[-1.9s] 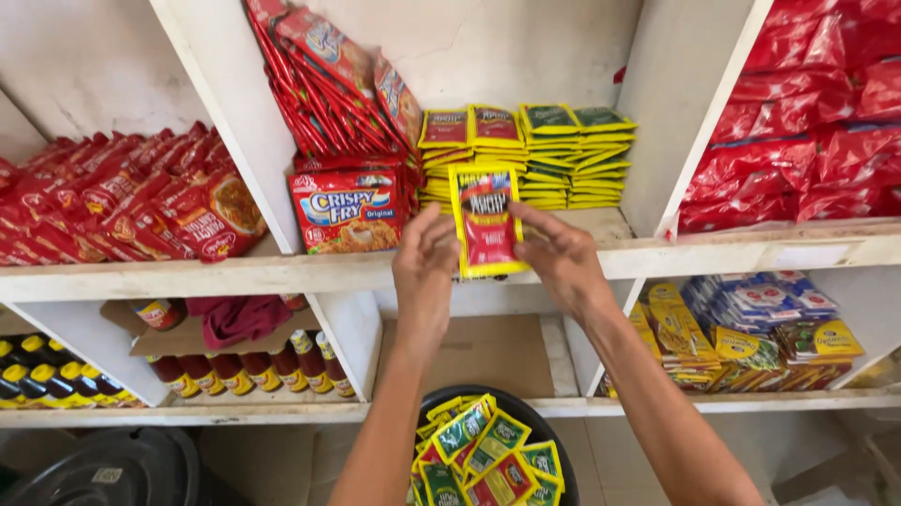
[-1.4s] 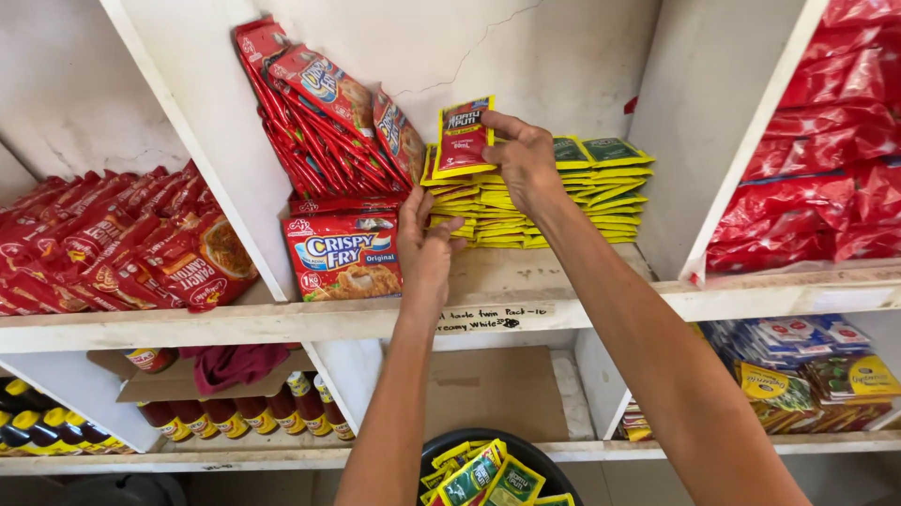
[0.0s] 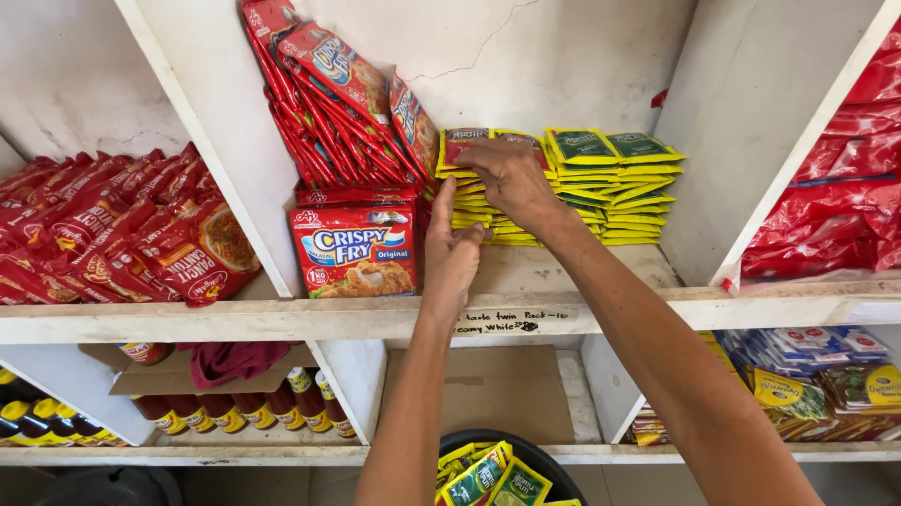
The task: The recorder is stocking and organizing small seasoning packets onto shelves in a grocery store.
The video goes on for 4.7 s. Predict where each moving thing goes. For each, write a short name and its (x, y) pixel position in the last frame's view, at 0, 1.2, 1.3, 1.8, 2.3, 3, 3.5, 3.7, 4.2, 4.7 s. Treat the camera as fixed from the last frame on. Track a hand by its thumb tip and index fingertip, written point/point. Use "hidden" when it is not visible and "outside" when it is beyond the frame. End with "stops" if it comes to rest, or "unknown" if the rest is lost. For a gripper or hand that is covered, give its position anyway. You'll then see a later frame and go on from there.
left hand: (482, 230)/(452, 178) outside/(422, 494) outside outside/(412, 498) (440, 504)/(438, 502) outside/(453, 495) outside/(428, 500) outside outside outside/(429, 488)
right hand: (476, 168)/(461, 156) (565, 489)/(562, 482) outside outside outside outside stops

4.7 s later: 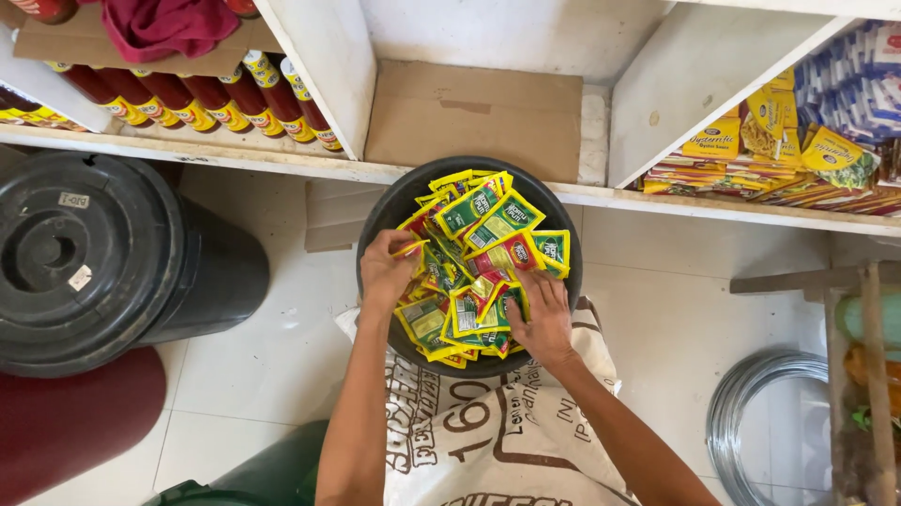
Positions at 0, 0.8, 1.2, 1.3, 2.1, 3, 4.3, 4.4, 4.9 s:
red Datu Puti sachet with yellow border: (410, 253) (467, 280) (457, 280) (459, 278) (487, 282) (495, 258) outside outside outside
left hand: (417, 255)/(408, 237) (432, 263)/(442, 273) (399, 257)/(438, 246) (381, 259)/(436, 246) (445, 272)/(452, 264) (463, 260)/(461, 257) outside outside outside
right hand: (511, 300)/(518, 270) (498, 291)/(496, 284) (505, 296)/(496, 287) (509, 298)/(496, 289) (532, 274)/(541, 247) (513, 281)/(513, 260) outside outside outside

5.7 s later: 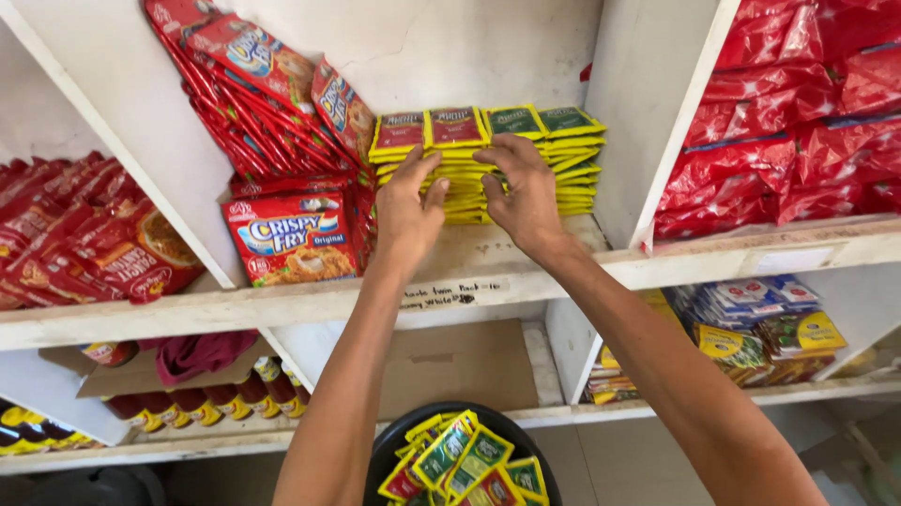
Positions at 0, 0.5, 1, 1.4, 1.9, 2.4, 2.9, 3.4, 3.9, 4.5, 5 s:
left hand: (444, 181)/(437, 151) (435, 400)/(439, 377) outside outside outside/(455, 499) outside outside outside outside outside outside
right hand: (488, 179)/(480, 154) (467, 355)/(459, 340) (513, 480)/(509, 467) (515, 499)/(505, 479) outside/(487, 491) outside outside outside outside (529, 493)/(525, 492) (533, 503)/(532, 504)

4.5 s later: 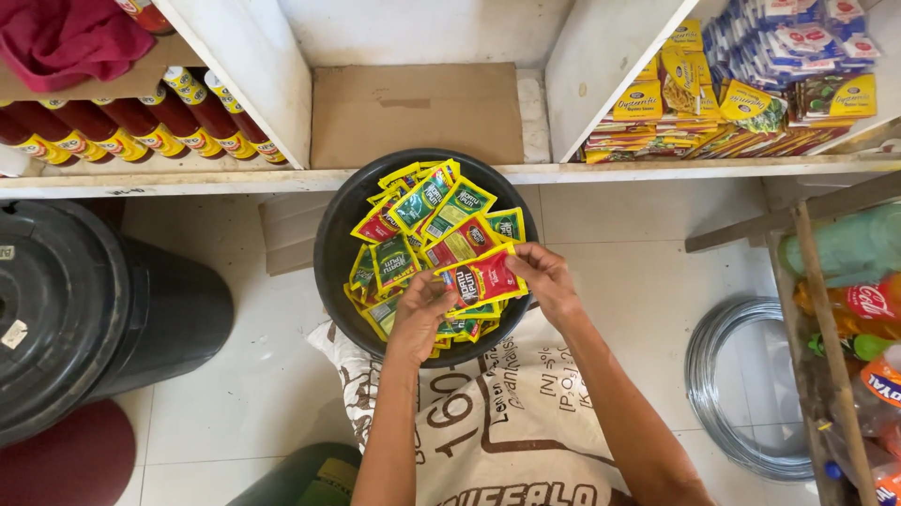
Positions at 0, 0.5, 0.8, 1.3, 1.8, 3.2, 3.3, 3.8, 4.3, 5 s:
red Datu Puti sachet with yellow border: (480, 280) (481, 288) (473, 289) (460, 276) (453, 288) (468, 215) (474, 180) outside outside outside
left hand: (455, 294)/(445, 273) (443, 289)/(435, 288) (435, 289)/(427, 291) (427, 283)/(419, 277) (436, 290)/(427, 272) (452, 229)/(430, 201) (456, 204)/(434, 161) outside outside outside
right hand: (509, 258)/(504, 256) (510, 266)/(509, 268) (505, 270)/(504, 267) (495, 279)/(495, 258) (481, 288)/(480, 275) (500, 243)/(493, 196) (507, 220)/(496, 172) outside outside outside

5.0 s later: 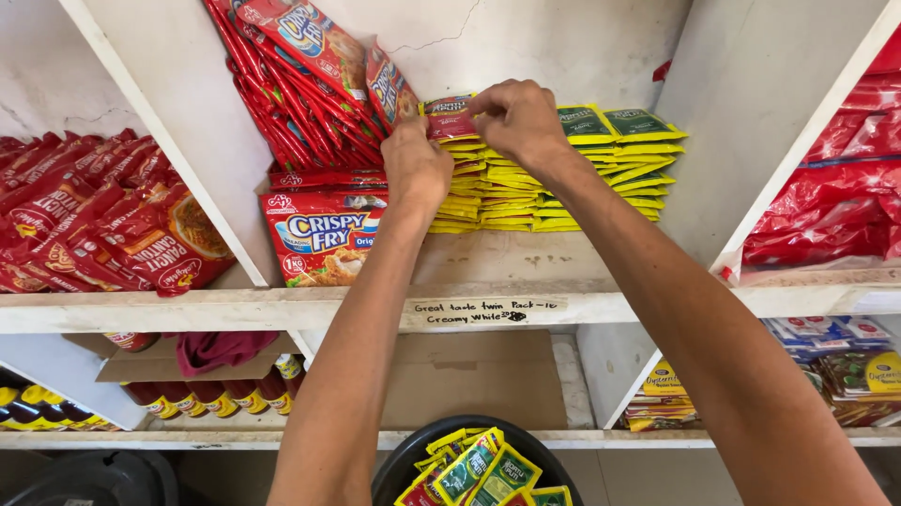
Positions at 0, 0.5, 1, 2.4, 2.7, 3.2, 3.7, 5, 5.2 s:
red Datu Puti sachet with yellow border: (515, 499) (515, 499) (515, 499) outside outside outside outside outside outside
left hand: (432, 141)/(432, 125) (461, 262)/(460, 224) outside outside outside outside outside outside outside
right hand: (477, 122)/(472, 109) (510, 201)/(507, 195) (510, 474)/(507, 464) outside/(503, 499) outside outside outside outside outside

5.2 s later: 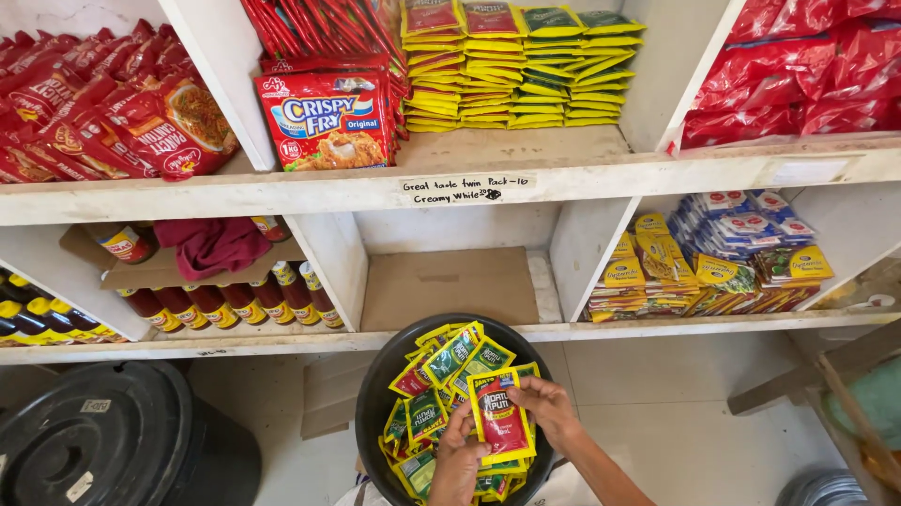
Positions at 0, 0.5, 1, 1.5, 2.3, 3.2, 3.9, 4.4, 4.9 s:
red Datu Puti sachet with yellow border: (500, 415) (504, 441) (490, 438) (492, 427) (492, 277) outside (484, 18) (485, 26) hidden
left hand: (489, 447)/(477, 399) (483, 416)/(488, 408) (448, 409)/(463, 402) (495, 455)/(473, 404) (484, 330)/(462, 262) (450, 34)/outside (438, 66)/(452, 32) (430, 90)/(444, 26) (435, 326)/(435, 293)
right hand: (509, 389)/(507, 392) (499, 395)/(499, 402) (505, 426)/(506, 428) (516, 429)/(505, 414) (526, 317)/(516, 277) (501, 21)/outside (500, 47)/(485, 18) (522, 45)/(506, 11) (533, 186)/(525, 171)

